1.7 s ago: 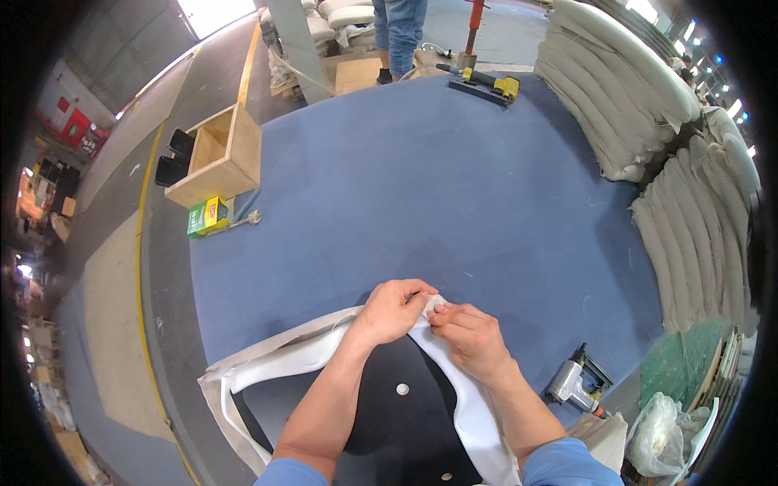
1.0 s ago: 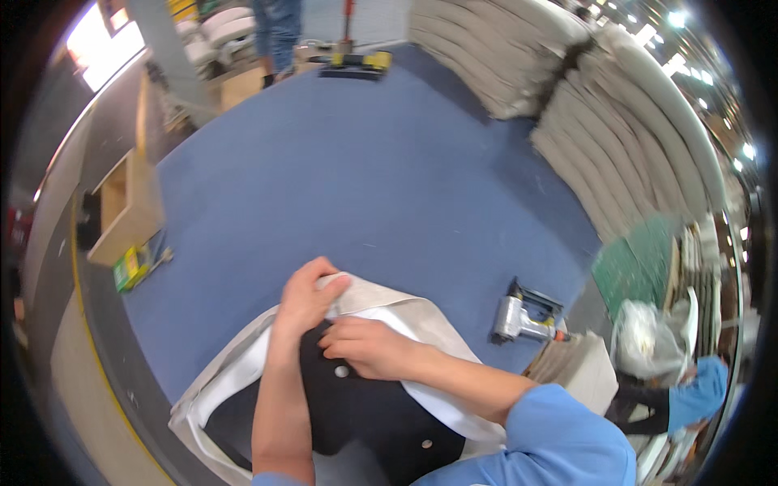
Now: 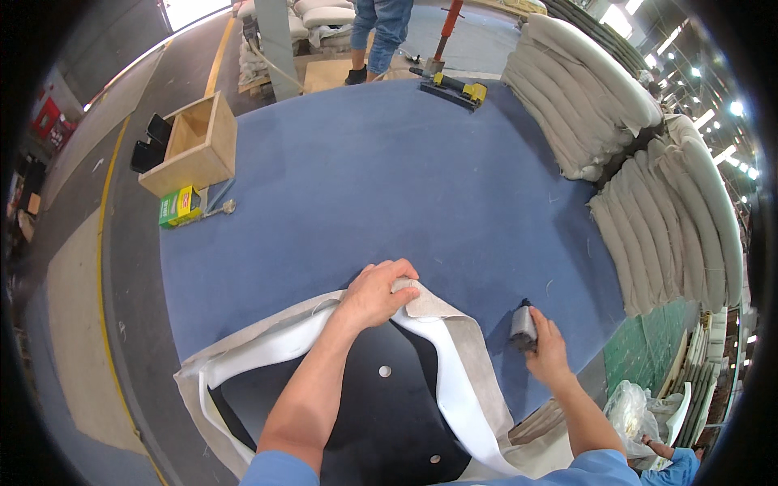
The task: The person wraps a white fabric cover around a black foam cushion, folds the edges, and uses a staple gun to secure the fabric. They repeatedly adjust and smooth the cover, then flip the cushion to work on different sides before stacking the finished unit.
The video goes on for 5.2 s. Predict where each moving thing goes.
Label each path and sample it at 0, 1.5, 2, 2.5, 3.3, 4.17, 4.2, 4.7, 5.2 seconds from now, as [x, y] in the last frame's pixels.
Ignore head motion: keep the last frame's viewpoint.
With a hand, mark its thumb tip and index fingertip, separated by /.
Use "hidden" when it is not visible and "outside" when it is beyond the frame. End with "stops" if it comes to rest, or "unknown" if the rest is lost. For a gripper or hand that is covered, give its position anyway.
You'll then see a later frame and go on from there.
black seat cushion with white foam and fabric cover: [365, 413] [370, 409] [381, 405] [386, 403] [391, 394] stops
silver pneumatic staple gun: [525, 328] [522, 343] stops
left hand: [415, 290]/[410, 277] [391, 298]/[401, 281] [388, 292]/[401, 278] [383, 290]/[398, 280] [387, 291]/[397, 283] [383, 296]/[392, 289] [383, 296]/[391, 290] [378, 303]/[395, 293] [377, 307]/[396, 295]
right hand: [532, 350]/[534, 308] [422, 281]/[411, 281] [412, 299]/[411, 291] [414, 306]/[414, 293] [410, 306]/[413, 294] [408, 312]/[416, 302] stops

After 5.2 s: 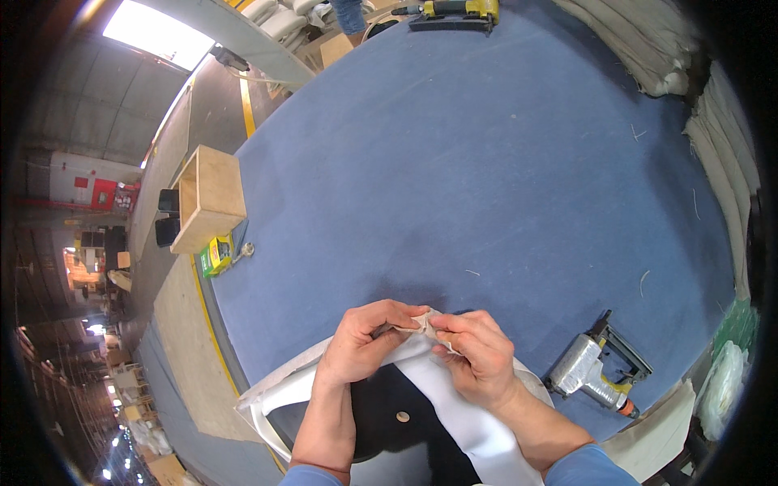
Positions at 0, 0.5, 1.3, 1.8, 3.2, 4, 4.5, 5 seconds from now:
silver pneumatic staple gun: [596, 369] [596, 369] [596, 369] [596, 369] [596, 369] [610, 343] [483, 315] [476, 317]
left hand: [400, 340]/[417, 328] [406, 327]/[416, 319] [404, 331]/[420, 321] [409, 305]/[428, 308] [437, 315]/[436, 306] [448, 315]/[446, 294] stops
right hand: [432, 348]/[443, 338] [432, 348]/[443, 340] [426, 352]/[442, 347] [426, 360]/[438, 356] [434, 387]/[423, 376] [590, 370]/[607, 321] [519, 323]/[431, 301] [507, 318]/[428, 308]

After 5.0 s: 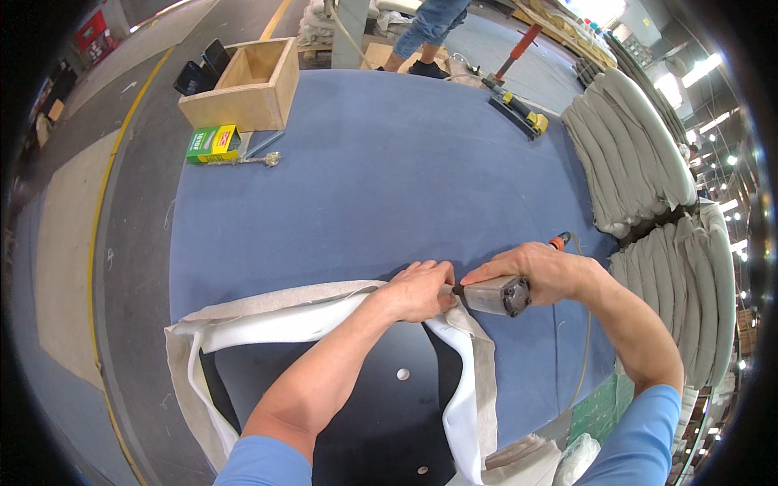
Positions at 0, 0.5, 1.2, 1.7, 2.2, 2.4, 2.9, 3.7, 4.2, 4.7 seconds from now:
black seat cushion with white foam and fabric cover: [359, 411] [358, 410] [350, 442] [344, 405] [345, 427] [347, 441] [366, 424] [366, 431] [360, 437] [354, 443]
silver pneumatic staple gun: [504, 293] [511, 289] [530, 330] [539, 334] stops
left hand: [451, 301]/[446, 282] [451, 300]/[445, 281] [386, 342]/[380, 323] [229, 453]/[206, 435] [246, 472]/[249, 464] [230, 485]/[245, 480] outside [209, 365]/[214, 368] [208, 368]/[211, 371] [193, 348]/[196, 339]
right hand: [513, 303]/[466, 280] [517, 303]/[478, 274] [520, 365]/[529, 341] [476, 426]/[478, 418] [465, 457]/[459, 451] [471, 448]/[464, 437] [529, 414]/[536, 395] [237, 363]/[240, 334] [243, 358]/[255, 334] [207, 339]/[200, 322]

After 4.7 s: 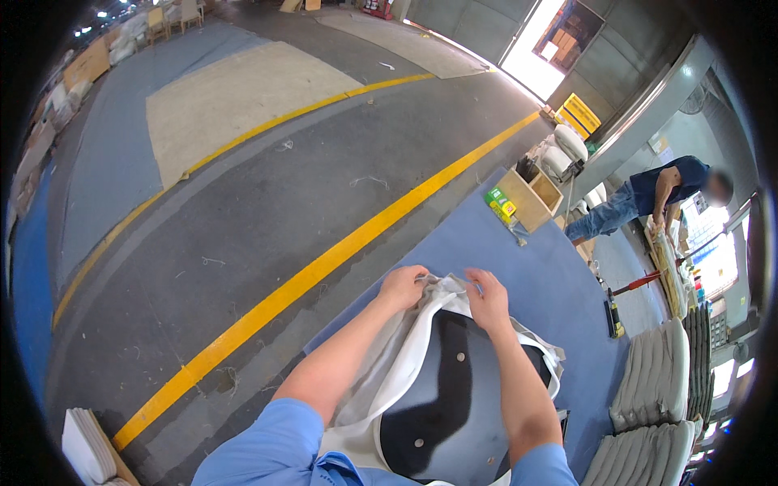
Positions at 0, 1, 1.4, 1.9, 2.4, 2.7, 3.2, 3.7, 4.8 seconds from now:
black seat cushion with white foam and fabric cover: [459, 406] [457, 406] [456, 406] [459, 406] [459, 405] [456, 404] [453, 406] [452, 407] [456, 385]
left hand: [428, 275]/[426, 273] [432, 270]/[427, 277] [433, 268]/[426, 277] [434, 270]/[430, 276] [434, 268]/[430, 274] [444, 274]/[437, 276] [437, 288]/[432, 285] [437, 291]/[433, 288] [433, 303]/[439, 294]
right hand: [467, 282]/[468, 272] [448, 281]/[447, 283] [448, 271]/[447, 269] [451, 281]/[448, 278] [451, 284]/[449, 282] [447, 287]/[451, 284] [443, 289]/[444, 287] [444, 290]/[442, 285] [458, 304]/[448, 294]

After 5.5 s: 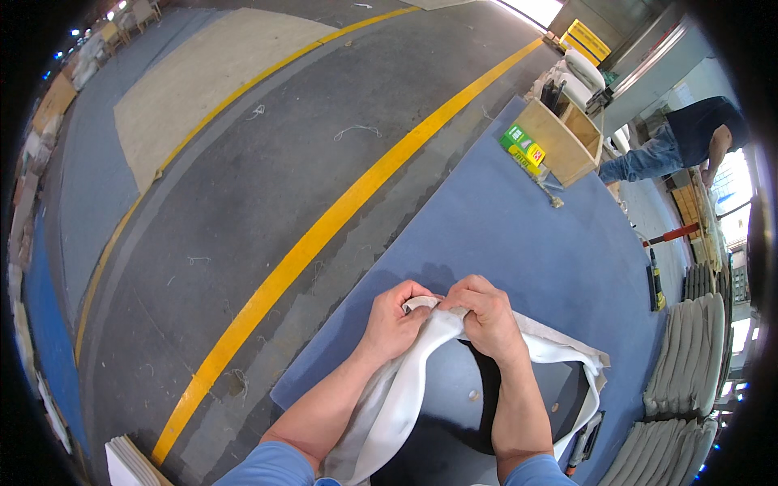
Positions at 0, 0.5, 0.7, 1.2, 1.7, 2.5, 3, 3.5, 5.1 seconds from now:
black seat cushion with white foam and fabric cover: [462, 433] [462, 432] [461, 432] [461, 432] [460, 432] [461, 432] [461, 432] [460, 432] [478, 431]
left hand: [427, 307]/[433, 301] [430, 317]/[434, 304] [429, 322]/[434, 308] [425, 328]/[433, 313] [434, 329]/[433, 316] [436, 326]/[441, 307] [436, 329]/[443, 314] [442, 338]/[448, 324] [439, 284]/[430, 296]
right hand: [463, 311]/[445, 303] [468, 310]/[451, 298] [470, 311]/[450, 298] [470, 309]/[447, 300] [470, 311]/[447, 300] [471, 314]/[449, 302] [457, 316]/[452, 308] [456, 320]/[449, 315] [427, 310]/[427, 312]

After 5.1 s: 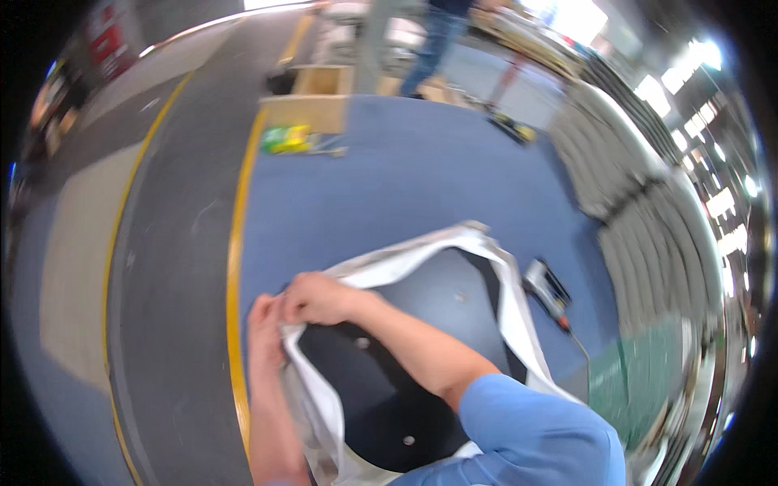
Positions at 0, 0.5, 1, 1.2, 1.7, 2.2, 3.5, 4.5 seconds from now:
black seat cushion with white foam and fabric cover: [419, 371] [422, 368] [427, 369] [427, 366] [425, 376] [427, 378] [402, 354] [422, 365]
silver pneumatic staple gun: [548, 292] [544, 296] [559, 277] [551, 259] [316, 305] [313, 309] [561, 342] [577, 354]
left hand: [293, 291]/[292, 305] [283, 301]/[286, 301] [303, 296]/[299, 292] [302, 295]/[296, 290] [312, 291]/[302, 281] [317, 293]/[305, 281] [311, 455]/[312, 446] [287, 375]/[270, 365]
right hand: [293, 316]/[296, 318] [533, 278]/[535, 273] [559, 275]/[565, 265] [542, 253]/[543, 244] [304, 305]/[305, 293] [307, 316]/[305, 298] [546, 358]/[556, 340] [523, 310]/[516, 302]

